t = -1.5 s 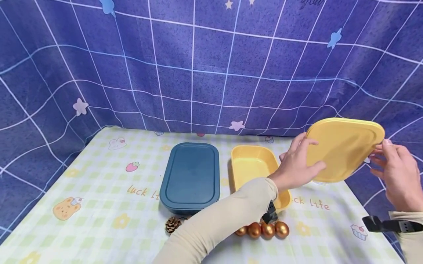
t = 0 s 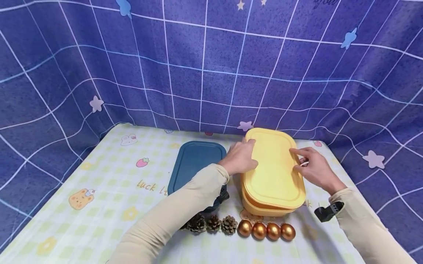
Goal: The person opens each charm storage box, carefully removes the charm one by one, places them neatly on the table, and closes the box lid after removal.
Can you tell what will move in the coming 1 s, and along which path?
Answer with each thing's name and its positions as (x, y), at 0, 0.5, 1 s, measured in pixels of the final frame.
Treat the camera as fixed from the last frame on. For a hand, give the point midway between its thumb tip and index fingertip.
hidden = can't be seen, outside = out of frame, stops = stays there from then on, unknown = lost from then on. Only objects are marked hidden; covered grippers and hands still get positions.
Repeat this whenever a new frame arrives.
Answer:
yellow box lid: (274, 168) (270, 174) (268, 177)
left hand: (250, 149) (248, 157) (246, 160)
right hand: (289, 158) (282, 164) (278, 166)

